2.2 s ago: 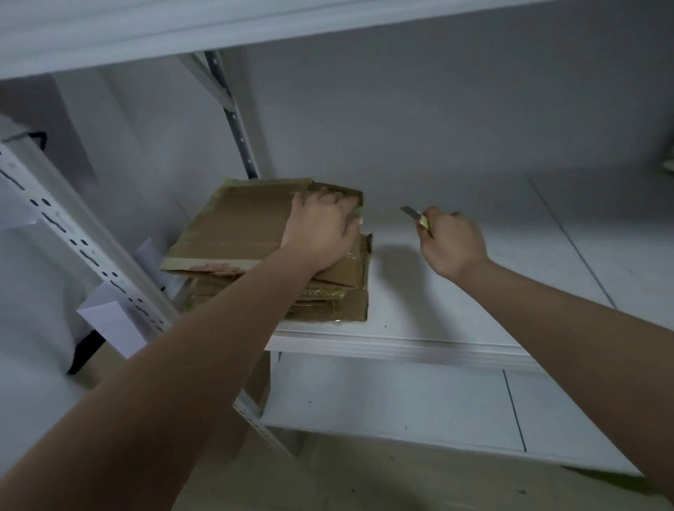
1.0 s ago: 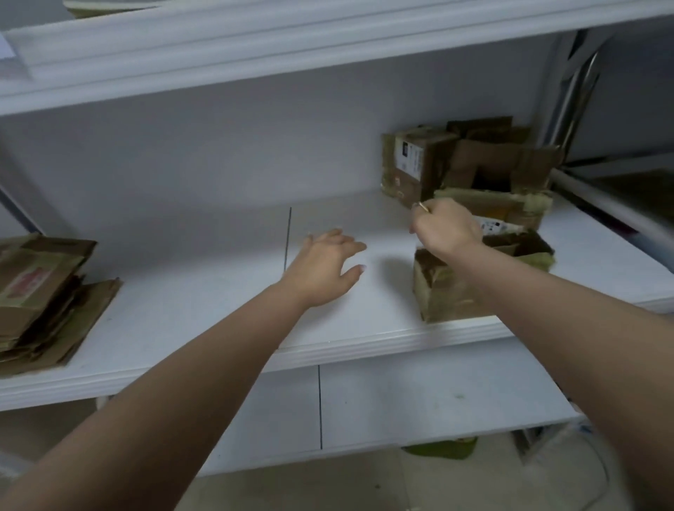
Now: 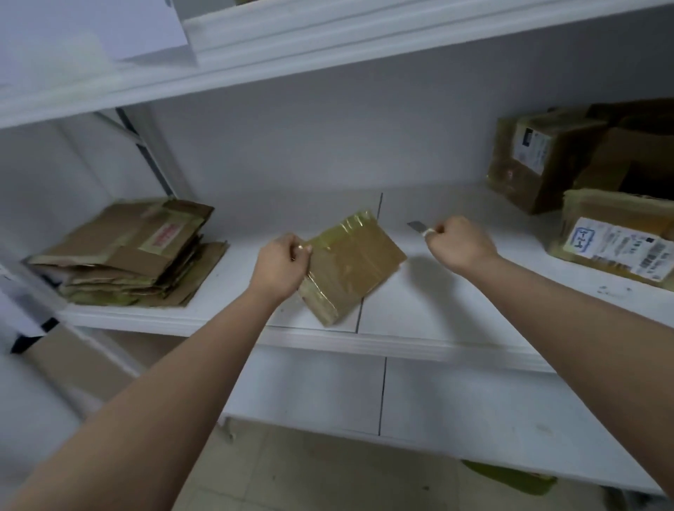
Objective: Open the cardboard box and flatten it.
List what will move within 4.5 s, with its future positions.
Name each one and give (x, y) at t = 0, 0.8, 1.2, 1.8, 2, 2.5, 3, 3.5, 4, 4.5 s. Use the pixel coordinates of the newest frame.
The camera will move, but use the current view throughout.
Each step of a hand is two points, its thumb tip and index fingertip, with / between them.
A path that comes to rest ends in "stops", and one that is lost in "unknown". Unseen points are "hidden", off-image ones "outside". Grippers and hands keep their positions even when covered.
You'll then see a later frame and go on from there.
yellow utility knife: (427, 231) (400, 271) (390, 269) (380, 257) (387, 258) (383, 257) (370, 263) (346, 314) stops
small plain taped cardboard box: (351, 266) (339, 276) (338, 277) (338, 276) (339, 276) (341, 275) (341, 275) (343, 270) (333, 271) (329, 270)
left hand: (307, 246)/(302, 252) (337, 267)/(340, 252) (335, 266)/(340, 251) (338, 266)/(341, 251) (337, 266)/(340, 252) (336, 266)/(340, 251) (334, 264)/(337, 251) (334, 263)/(336, 250) (333, 281)/(333, 257) (336, 277)/(330, 256)
right hand: (431, 231)/(439, 251) (403, 274)/(397, 289) (394, 267)/(388, 282) (383, 264)/(379, 270) (392, 265)/(384, 271) (385, 267)/(377, 269) (374, 266)/(368, 273) (344, 301)/(339, 315) (348, 305)/(347, 322) (357, 317)/(355, 327)

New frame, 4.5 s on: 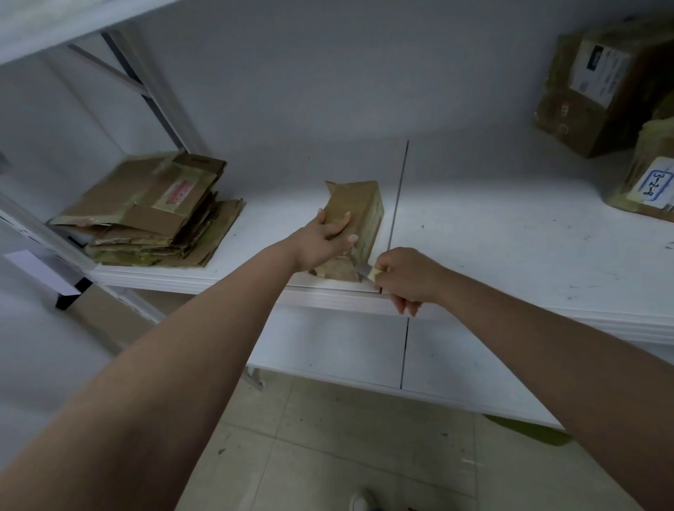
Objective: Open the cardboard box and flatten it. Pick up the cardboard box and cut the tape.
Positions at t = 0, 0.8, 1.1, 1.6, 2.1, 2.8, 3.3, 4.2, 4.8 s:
yellow utility knife: (372, 273) (375, 271) (375, 271) (381, 266) (378, 270) (402, 247) (405, 243) (402, 246) (406, 241)
small plain taped cardboard box: (350, 228) (340, 232) (341, 232) (340, 232) (341, 232) (352, 233) (338, 234) stops
left hand: (358, 234)/(350, 211) (360, 234)/(344, 217) (368, 241)/(345, 217) (366, 238)/(344, 217) (363, 237)/(345, 216) (341, 254)/(346, 219) (349, 259)/(347, 212) stops
right hand: (381, 277)/(378, 287) (395, 298)/(392, 282) (389, 284)/(380, 262) (393, 287)/(394, 275) (395, 290)/(392, 277) (409, 253)/(410, 246) (414, 246)/(414, 244) stops

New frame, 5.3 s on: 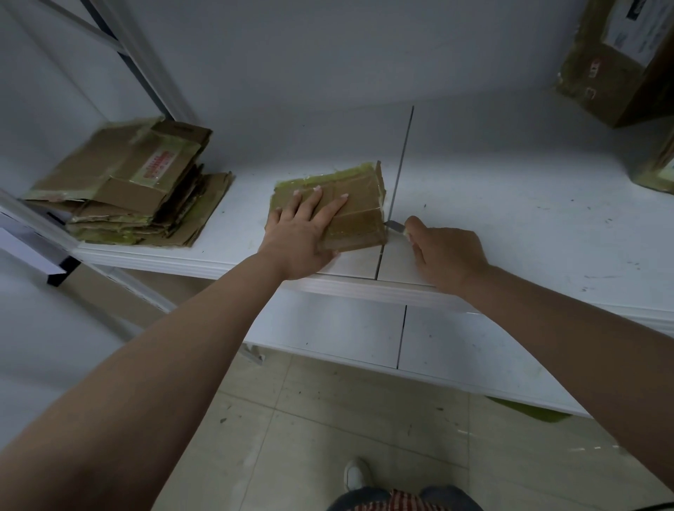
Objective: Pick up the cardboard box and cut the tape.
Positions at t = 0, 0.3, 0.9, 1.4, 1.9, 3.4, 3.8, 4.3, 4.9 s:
yellow utility knife: (402, 230) (399, 245) (395, 254) (350, 261) (356, 282) (334, 255) (362, 224) stops
left hand: (340, 249)/(343, 190) (337, 249)/(341, 191) (308, 223)/(323, 192) (309, 216)/(326, 190) (318, 219)/(328, 187) (297, 232)/(308, 191) (299, 244)/(312, 194) (292, 232)/(307, 189) (288, 235)/(287, 214)
right hand: (413, 238)/(412, 231) (418, 252)/(409, 239) (399, 256)/(393, 243) (357, 258)/(347, 229) (347, 264)/(359, 262) (334, 264)/(329, 248) (370, 257)/(386, 221) (396, 250)/(385, 215) (365, 228)/(373, 210)

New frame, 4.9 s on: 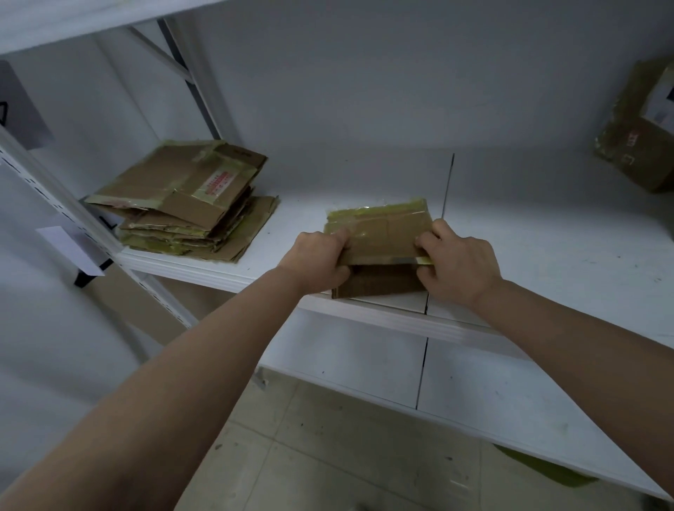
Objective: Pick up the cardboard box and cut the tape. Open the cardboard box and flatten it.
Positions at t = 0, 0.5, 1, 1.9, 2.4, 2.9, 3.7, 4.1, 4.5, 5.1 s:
yellow utility knife: (417, 260) (433, 234) (426, 242) (454, 257) (413, 281) (401, 270) (433, 263) (431, 264) (422, 275) (403, 263)
small plain taped cardboard box: (380, 245) (385, 247) (378, 246) (377, 248) (354, 251) (348, 255) (388, 267) (390, 265) (382, 274) (389, 272)
left hand: (345, 262)/(345, 242) (354, 225)/(334, 219) (371, 261)/(345, 238) (318, 277)/(335, 227) (284, 286)/(302, 269) (293, 243)/(290, 231) (352, 226)/(356, 232) (357, 223)/(362, 224) (346, 260)/(323, 251) (397, 272)/(382, 237)
right hand: (421, 263)/(428, 247) (419, 228)/(433, 219) (399, 257)/(428, 230) (452, 259)/(429, 228) (410, 282)/(387, 253) (378, 269)/(402, 282) (414, 254)/(427, 264) (416, 255)/(424, 262) (400, 272)/(422, 272) (402, 262)/(396, 231)

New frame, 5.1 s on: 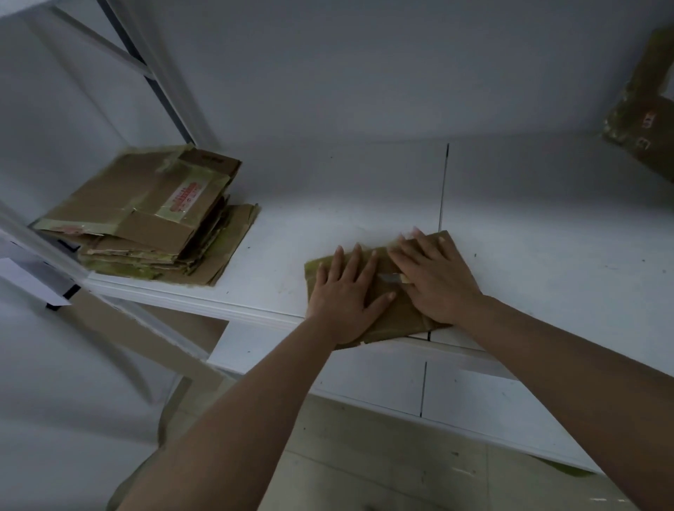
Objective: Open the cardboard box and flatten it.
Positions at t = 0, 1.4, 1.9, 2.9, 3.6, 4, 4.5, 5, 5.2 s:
yellow utility knife: (400, 278) (402, 278) (440, 236) (366, 209) (144, 166) (157, 165) (178, 221) stops
small plain taped cardboard box: (384, 290) (387, 287) (384, 267) (329, 210) (237, 166) (260, 189) (272, 225) (275, 234) (275, 231)
left hand: (394, 291)/(375, 249) (384, 293)/(361, 255) (379, 289)/(338, 245) (264, 237)/(216, 193) (59, 180)/(25, 135) (95, 196)/(78, 168) (140, 221)/(140, 194) (147, 221)/(149, 198) (146, 221)/(147, 196)
right hand: (399, 277)/(390, 241) (400, 276)/(400, 243) (442, 239)/(434, 221) (343, 217)/(391, 203) (122, 171)/(168, 158) (143, 165)/(173, 149) (173, 221)/(173, 195) (175, 218)/(182, 201) (172, 215)/(179, 197)

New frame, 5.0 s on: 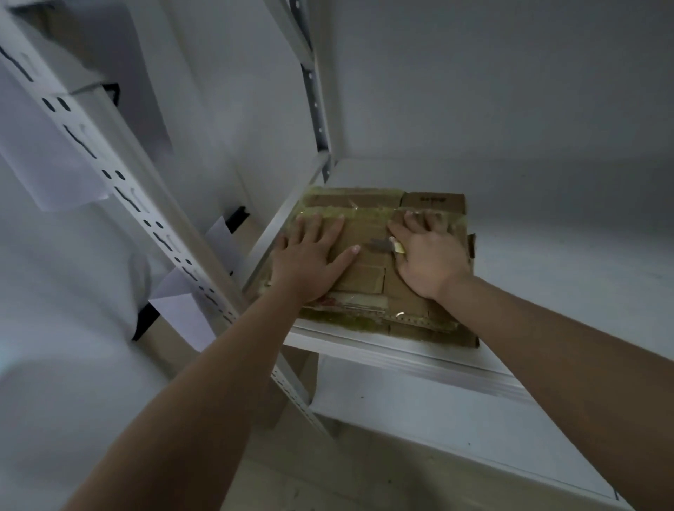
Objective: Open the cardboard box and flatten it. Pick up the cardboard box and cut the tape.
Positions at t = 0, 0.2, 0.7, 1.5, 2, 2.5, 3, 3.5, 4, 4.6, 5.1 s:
yellow utility knife: (393, 245) (391, 244) (398, 241) (437, 221) (549, 235) outside outside outside outside outside outside
small plain taped cardboard box: (366, 254) (367, 250) (365, 245) (367, 219) (345, 207) (274, 193) stops
left hand: (354, 247)/(342, 214) (352, 246)/(340, 212) (359, 250)/(324, 211) (359, 224)/(329, 218) (417, 210)/(409, 189) outside outside outside outside outside outside
right hand: (395, 244)/(390, 221) (394, 240)/(389, 216) (398, 242)/(400, 198) (445, 227)/(433, 205) (567, 239)/(566, 247) outside outside outside outside outside outside

